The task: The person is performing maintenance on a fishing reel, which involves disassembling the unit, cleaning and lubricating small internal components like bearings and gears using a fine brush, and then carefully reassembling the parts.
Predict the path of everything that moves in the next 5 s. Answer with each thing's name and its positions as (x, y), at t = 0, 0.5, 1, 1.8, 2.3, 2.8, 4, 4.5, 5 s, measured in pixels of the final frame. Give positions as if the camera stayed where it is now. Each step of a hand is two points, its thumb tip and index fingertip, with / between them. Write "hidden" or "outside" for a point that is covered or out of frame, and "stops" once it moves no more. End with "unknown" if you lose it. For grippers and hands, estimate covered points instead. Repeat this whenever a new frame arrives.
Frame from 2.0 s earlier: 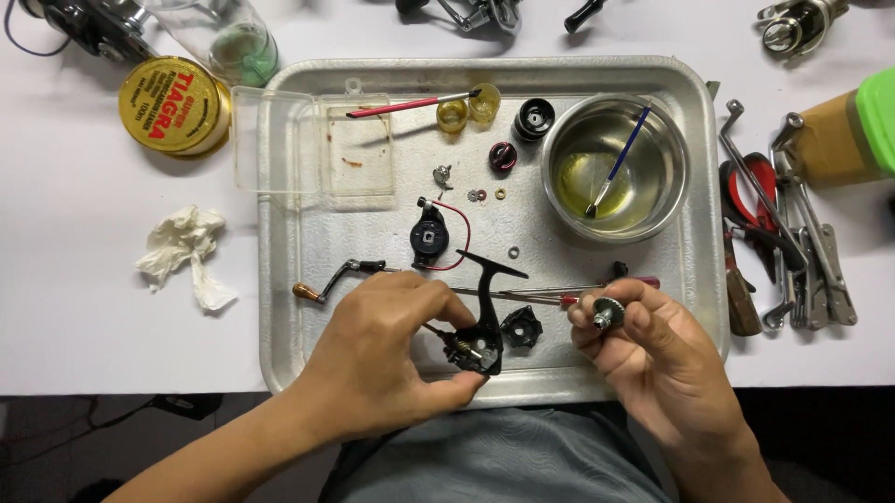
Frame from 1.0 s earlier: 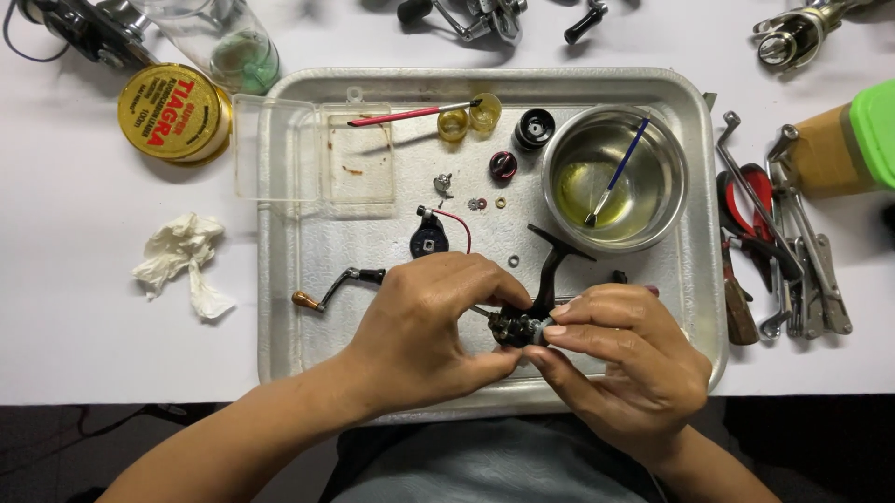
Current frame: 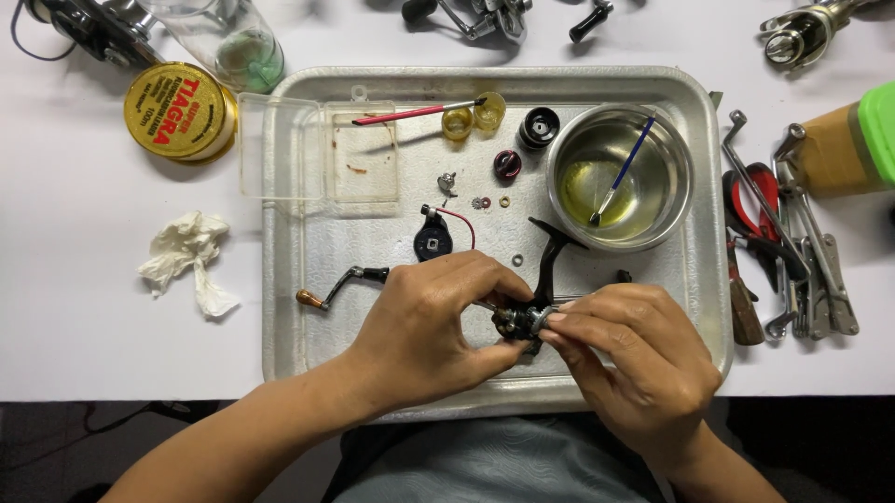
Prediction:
black fishing reel body: (522, 319) (524, 323) (533, 316) (530, 312) (533, 311) (530, 309) (529, 287) (536, 291) (525, 288)
silver drive gear: (543, 321) (544, 325) (552, 321) (550, 317) (549, 314) (546, 312) (542, 290) (538, 297) (521, 294)
left hand: (524, 334)/(522, 304) (525, 331)/(529, 309) (538, 355)/(539, 291) (532, 346)/(526, 295) (533, 353)/(524, 294) (533, 351)/(523, 296) (525, 322)/(521, 267) (522, 314)/(541, 261) (526, 308)/(536, 256)
right hand: (547, 327)/(554, 319) (551, 333)/(558, 324) (560, 328)/(566, 324) (557, 324)/(566, 321) (559, 317)/(562, 311) (561, 310)/(559, 312) (553, 296)/(552, 286) (632, 283)/(658, 228) (605, 299)/(616, 251)

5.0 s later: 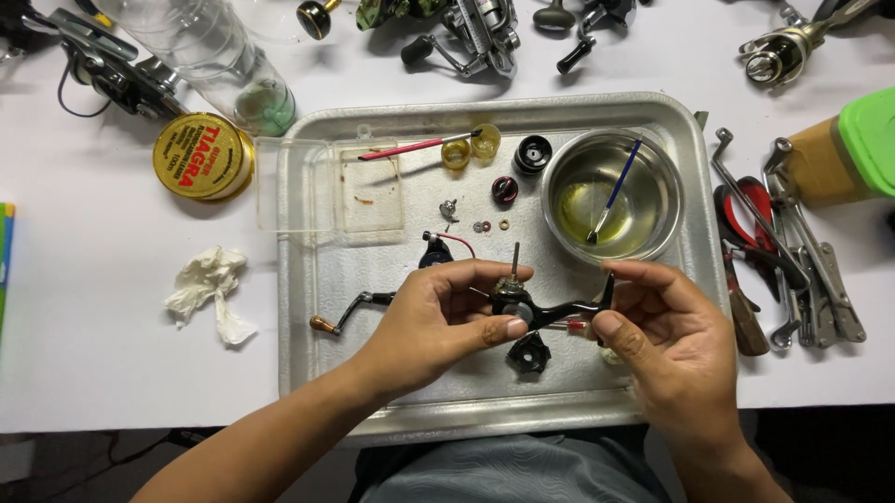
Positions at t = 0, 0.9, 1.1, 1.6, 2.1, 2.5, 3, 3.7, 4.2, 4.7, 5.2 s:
black fishing reel body: (523, 309) (281, 245) (268, 251) (286, 275) (336, 297) (414, 309) (460, 334) (480, 338) (483, 335) (498, 345) (490, 332)
silver drive gear: (519, 314) (274, 258) (260, 263) hidden hidden hidden hidden (468, 343) (475, 344) (482, 345) (473, 332)
reel crank handle with brown knob: (352, 305) (352, 305) (352, 305) (361, 302) (489, 383) (557, 349) (537, 355) (513, 356) (518, 346) (527, 343) (535, 340)
left hand: (524, 329)/(532, 278) (264, 268)/(278, 218) (252, 272)/(265, 224) (263, 295)/(307, 240) (318, 321)/(363, 245) (401, 315)/(428, 271) (446, 344)/(472, 298) (462, 348)/(482, 300) (459, 347)/(487, 303) (474, 350)/(495, 304) (463, 334)/(485, 298)
right hand: (600, 317)/(608, 270) (545, 316)/(540, 310) (452, 331)/(447, 319) (358, 297)/(377, 304) (485, 406)/(497, 376) (569, 342)/(530, 318) (538, 374)/(542, 355) (509, 372)/(521, 353) (517, 373)/(534, 360) (521, 370)/(522, 352) (543, 354)/(556, 339)

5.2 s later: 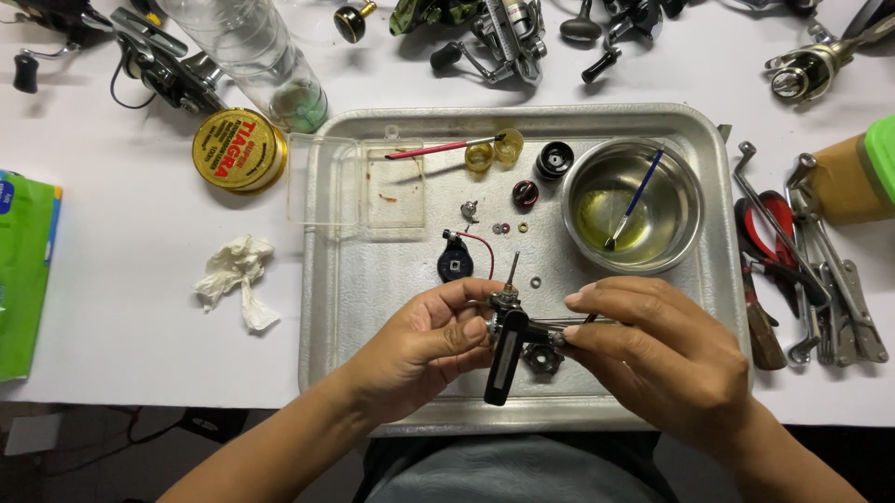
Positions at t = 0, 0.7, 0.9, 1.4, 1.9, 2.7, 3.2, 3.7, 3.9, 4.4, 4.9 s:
black fishing reel body: (509, 327) (502, 333) (506, 340) (507, 356) (504, 345) (503, 351) (505, 358) (501, 369) (503, 366) stops
silver drive gear: (492, 327) (487, 335) (489, 341) (490, 358) (489, 348) hidden hidden hidden hidden hidden hidden
reel crank handle with brown knob: (554, 337) (549, 353) (549, 351) (549, 361) (538, 362) (545, 369) (553, 369) (548, 374) (549, 371) stops
left hand: (483, 327)/(505, 295) (481, 339)/(508, 302) (483, 348)/(504, 307) (482, 358)/(508, 321) (481, 347)/(505, 311) (485, 352)/(508, 320) (492, 358)/(517, 321) (491, 362)/(500, 343) (492, 358)/(505, 340) stops
right hand: (562, 348)/(576, 334) (575, 351)/(567, 342) (571, 361)/(566, 340) (561, 379)/(558, 355) (549, 374)/(555, 351) (551, 383)/(548, 364) (556, 381)/(555, 362) (557, 383)/(555, 368) (558, 382)/(555, 370) (558, 377)/(559, 374) (555, 375)/(558, 372)

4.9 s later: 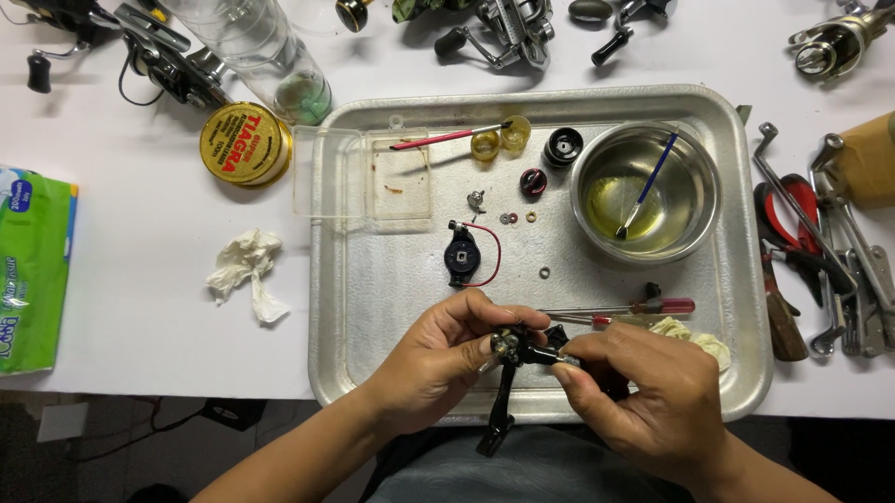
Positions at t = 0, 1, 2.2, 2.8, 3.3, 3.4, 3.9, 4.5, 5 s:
black fishing reel body: (509, 351) (511, 337) (517, 331) (512, 328) (515, 333) (515, 334) (515, 343) (522, 354) (522, 357)
reel crank handle with brown knob: (555, 358) (555, 339) (552, 335) (553, 335) (552, 340) (552, 342) (570, 362) (553, 398) (552, 399)
left hand: (497, 346)/(507, 326) (500, 335)/(510, 311) (502, 340)/(516, 302) (498, 337)/(508, 297) (501, 341)/(514, 305) (501, 341)/(514, 305) (502, 345)/(513, 320) (511, 348)/(523, 331) (510, 352)/(518, 339)
right hand: (562, 366)/(565, 363) (559, 342)/(562, 343) (562, 333)/(567, 347) (558, 351)/(554, 328) (555, 346)/(553, 348) (555, 349)/(557, 354) (548, 364)/(562, 354) (551, 337)/(536, 336) (543, 333)/(537, 341)

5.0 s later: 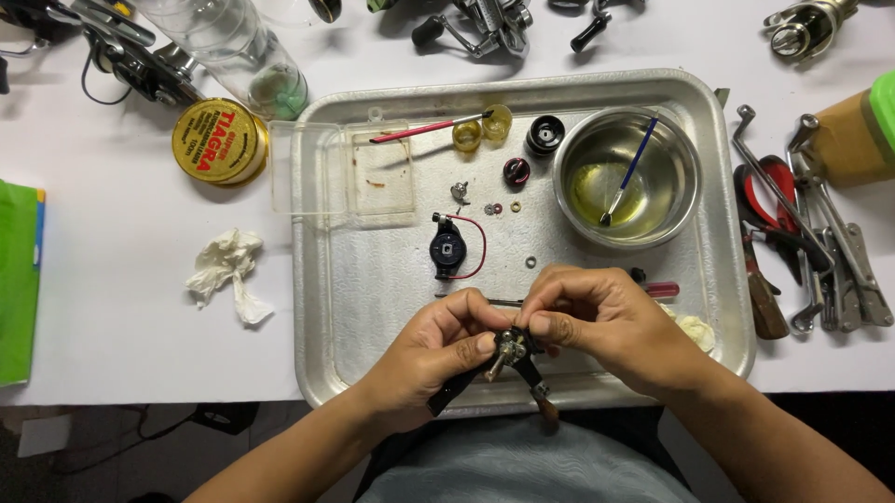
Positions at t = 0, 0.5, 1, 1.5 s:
black fishing reel body: (508, 348) (504, 327) (486, 303) (489, 307)
reel crank handle with brown knob: (538, 388) (536, 363) (525, 318) (530, 323)
left hand: (495, 343)/(503, 330) (486, 324)/(490, 313) (477, 318)/(470, 300) (480, 322)/(480, 294)
right hand: (528, 323)/(522, 331) (531, 310)/(525, 302) (526, 336)/(529, 321) (533, 333)/(540, 329)

